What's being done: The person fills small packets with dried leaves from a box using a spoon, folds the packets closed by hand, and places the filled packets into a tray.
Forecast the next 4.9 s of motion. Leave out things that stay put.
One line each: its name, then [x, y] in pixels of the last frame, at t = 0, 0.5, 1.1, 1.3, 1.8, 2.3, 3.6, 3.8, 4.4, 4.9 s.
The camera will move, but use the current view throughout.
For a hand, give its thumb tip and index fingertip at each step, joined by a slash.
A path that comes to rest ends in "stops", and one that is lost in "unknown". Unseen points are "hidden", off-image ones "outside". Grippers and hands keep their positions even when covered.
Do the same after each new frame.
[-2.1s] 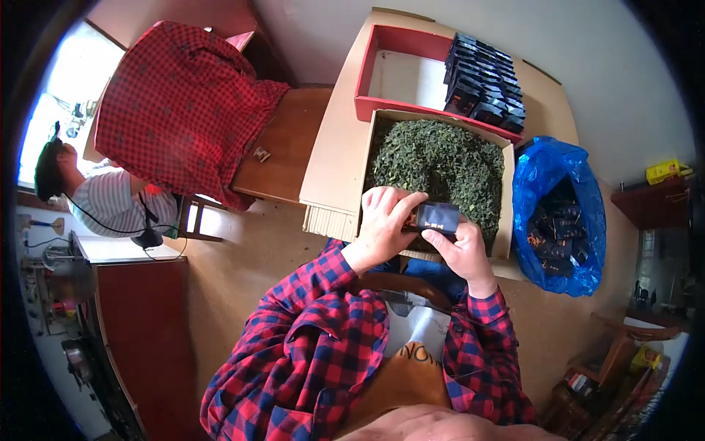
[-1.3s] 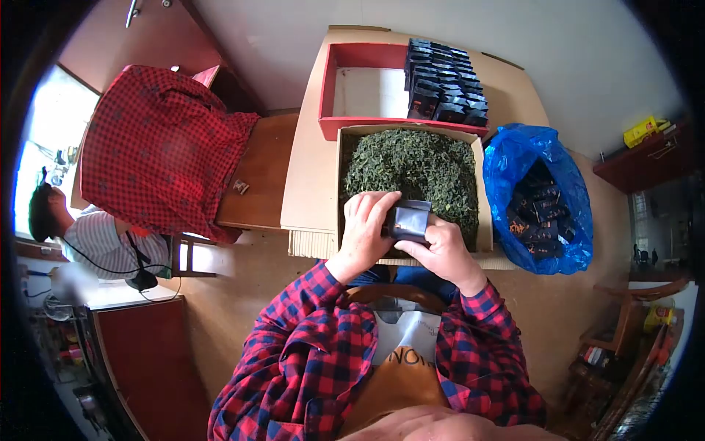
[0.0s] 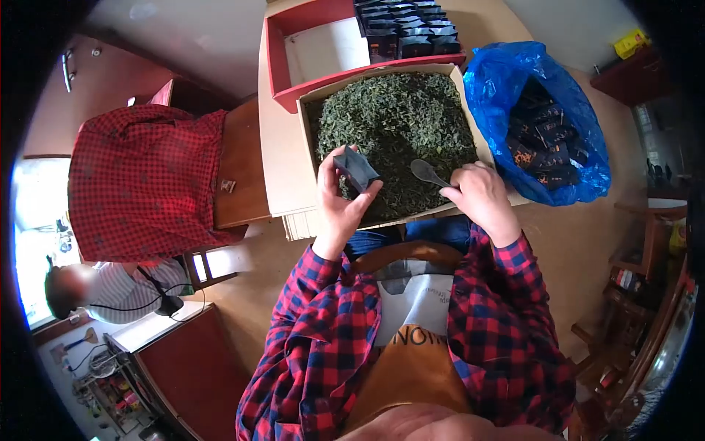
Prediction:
small dark tea packet with orange print: [356, 169] [345, 171] [346, 169] [350, 170] [366, 169] [368, 169] [377, 165] [376, 167] [361, 168] [358, 173]
clear plastic spoon: [430, 174] [401, 139] [405, 137] [410, 146] [421, 142] [399, 143] [429, 138] [396, 152] [454, 188] [437, 186]
left hand: [378, 185]/[343, 148] [374, 186]/[338, 151] [374, 186]/[339, 151] [374, 187]/[340, 149] [380, 187]/[354, 152] [383, 184]/[358, 146] [383, 185]/[361, 146] [385, 185]/[362, 147] [379, 190]/[346, 155] [375, 193]/[343, 160]
right hand: [448, 189]/[459, 188] [417, 152]/[418, 144] [414, 143]/[408, 134] [417, 139]/[414, 135] [437, 129]/[430, 132] [419, 165]/[412, 153] [454, 126]/[440, 129] [412, 171]/[404, 156] [458, 163]/[466, 171] [433, 162]/[446, 176]

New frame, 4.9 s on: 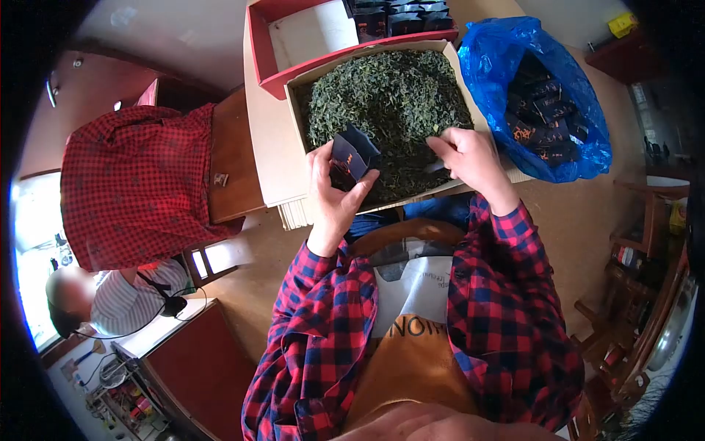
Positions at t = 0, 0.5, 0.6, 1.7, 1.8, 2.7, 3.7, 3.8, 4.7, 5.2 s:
small dark tea packet with orange print: [352, 155] [358, 153] [361, 149] [357, 147] [356, 147] [375, 134] [427, 139] [429, 136] [440, 128] [434, 134]
clear plastic spoon: [436, 165] [412, 122] [414, 113] [417, 99] [412, 100] [443, 108] hidden hidden hidden hidden
left hand: [372, 175]/[336, 144] [375, 173]/[342, 139] [375, 169]/[343, 136] [376, 164]/[340, 134] [375, 165]/[339, 133] [378, 158]/[354, 121] [425, 168]/[406, 122] [407, 179]/[390, 144] [304, 219]/[313, 230] [281, 234]/[291, 243]
right hand: [431, 141]/[445, 154] [414, 104]/[420, 111] [421, 99]/[422, 104] [433, 111]/[430, 101] [427, 115]/[424, 103] [468, 97]/[454, 99] [471, 131]/[466, 121] [472, 130]/[468, 119] [476, 130]/[473, 119] [472, 134]/[468, 122]

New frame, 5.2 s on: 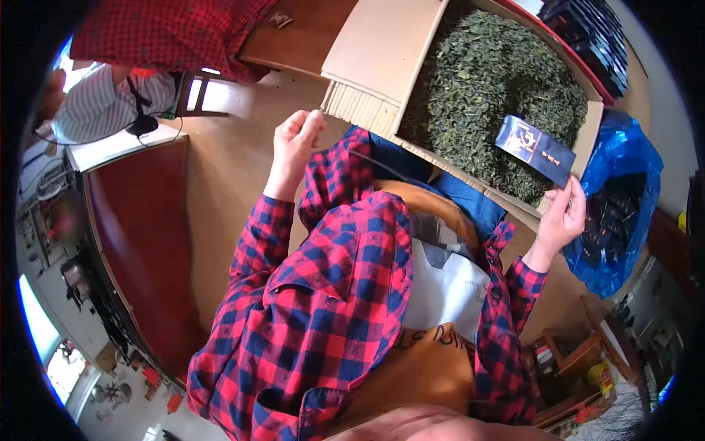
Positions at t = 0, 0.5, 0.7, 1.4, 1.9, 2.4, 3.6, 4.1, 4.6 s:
small dark tea packet with orange print: [535, 151] [534, 149] [536, 150] [521, 155] [497, 107] [510, 118] [538, 112] [509, 99] [506, 111]
clear plastic spoon: hidden hidden hidden hidden [578, 152] [531, 146] [606, 155] [543, 139] [549, 149]
left hand: [318, 112]/[321, 128] [463, 109]/[469, 79] [486, 148]/[493, 127] [506, 167]/[529, 118] [501, 132]/[511, 83] [498, 132]/[511, 89] [518, 133]/[525, 89] [501, 133]/[498, 80] [499, 138]/[507, 88]
right hand: [565, 184]/[568, 172] [564, 183]/[567, 173] [565, 185]/[567, 174] [548, 178]/[553, 169] [575, 171]/[582, 160] [542, 150]/[539, 144] [608, 195]/[615, 180] [553, 159]/[555, 149] [571, 160]/[561, 152]

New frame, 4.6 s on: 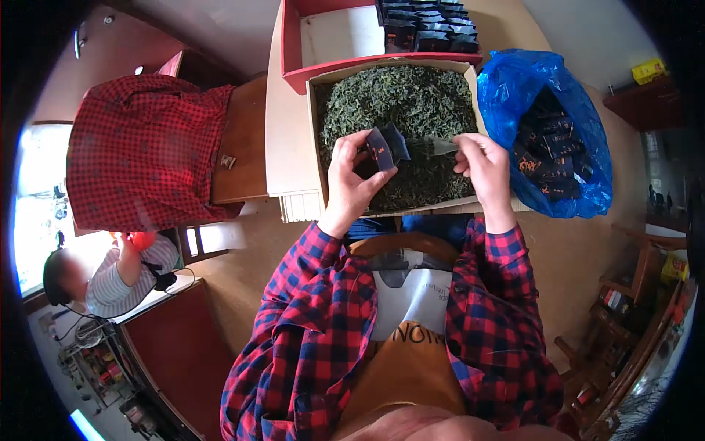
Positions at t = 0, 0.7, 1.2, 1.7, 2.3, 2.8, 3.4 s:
small dark tea packet with orange print: [383, 149] [399, 148] [386, 143] [253, 136] [280, 143] [271, 123] [403, 35]
clear plastic spoon: [439, 147] [426, 143] [456, 150] [448, 154] [445, 156] stops
left hand: [393, 170]/[372, 134] [402, 169]/[385, 130] [400, 165]/[374, 131] [283, 143]/[249, 130] [297, 152]/[270, 141] [298, 133]/[266, 121] [381, 35]/[365, 28]
right hand: [462, 139]/[452, 139] [444, 166]/[441, 154] [473, 166]/[470, 154] [462, 167]/[459, 158] [460, 166]/[456, 158] [458, 167]/[458, 160] [460, 170]/[459, 164]

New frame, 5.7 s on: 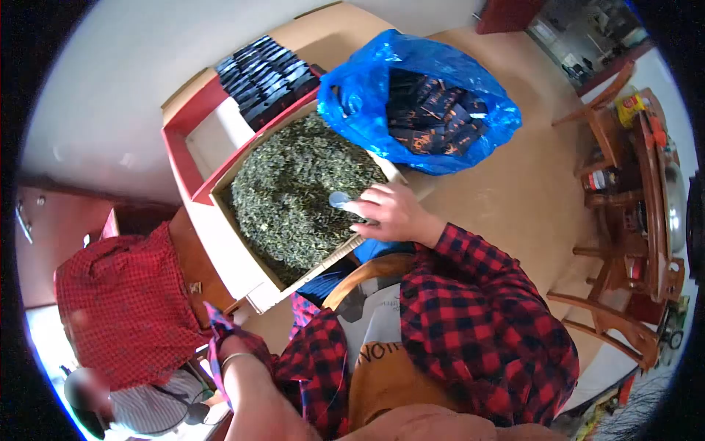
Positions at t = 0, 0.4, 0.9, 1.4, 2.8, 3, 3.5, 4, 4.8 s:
small dark tea packet with orange print: hidden [439, 101] [430, 97] [421, 128] [307, 230] [303, 233] [306, 239] [311, 241] [270, 246]
left hand: outside [292, 301]/[283, 298] [309, 287]/[307, 284] [322, 272]/[316, 261] [305, 244]/[282, 216] [301, 251]/[271, 218] [306, 257]/[278, 226] [312, 257]/[290, 223] [302, 247]/[269, 230]
right hand: [358, 224]/[348, 206] [439, 129]/[439, 119] [440, 114]/[438, 110] [427, 169]/[416, 158] [322, 255]/[309, 238] [324, 254]/[311, 241] [318, 259]/[311, 247] [318, 258]/[316, 245] [364, 207]/[360, 208]

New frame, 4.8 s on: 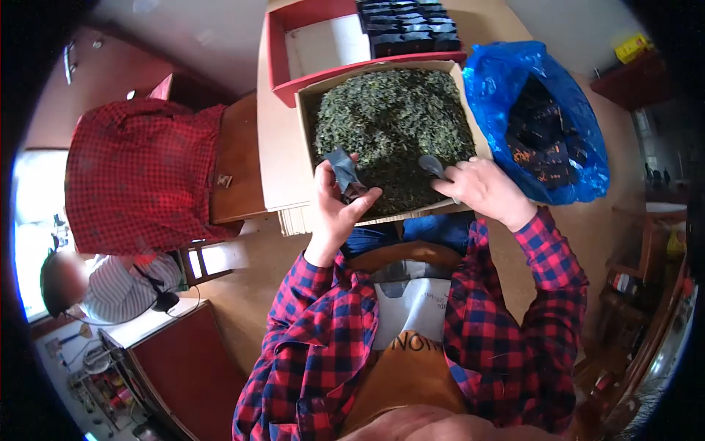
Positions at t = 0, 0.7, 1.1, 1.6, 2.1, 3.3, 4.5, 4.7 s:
clear plastic spoon: [434, 168] [428, 134] [420, 147] [447, 123] [412, 133] [433, 135] [420, 151] [420, 164]
small dark tea packet with orange print: [345, 174] [355, 169] [356, 167] [375, 150] [371, 154] stops
left hand: [377, 192]/[350, 158] [378, 186]/[346, 153] [377, 183]/[348, 153] [382, 170]/[359, 138] [384, 170]/[360, 138] [377, 177]/[352, 144] stops
right hand: [455, 186]/[451, 185] [439, 134]/[435, 129] [429, 128]/[423, 137] [472, 104]/[453, 114] [432, 157]/[427, 140] [451, 122]/[441, 128] [435, 150]/[431, 144] [431, 150]/[426, 152]

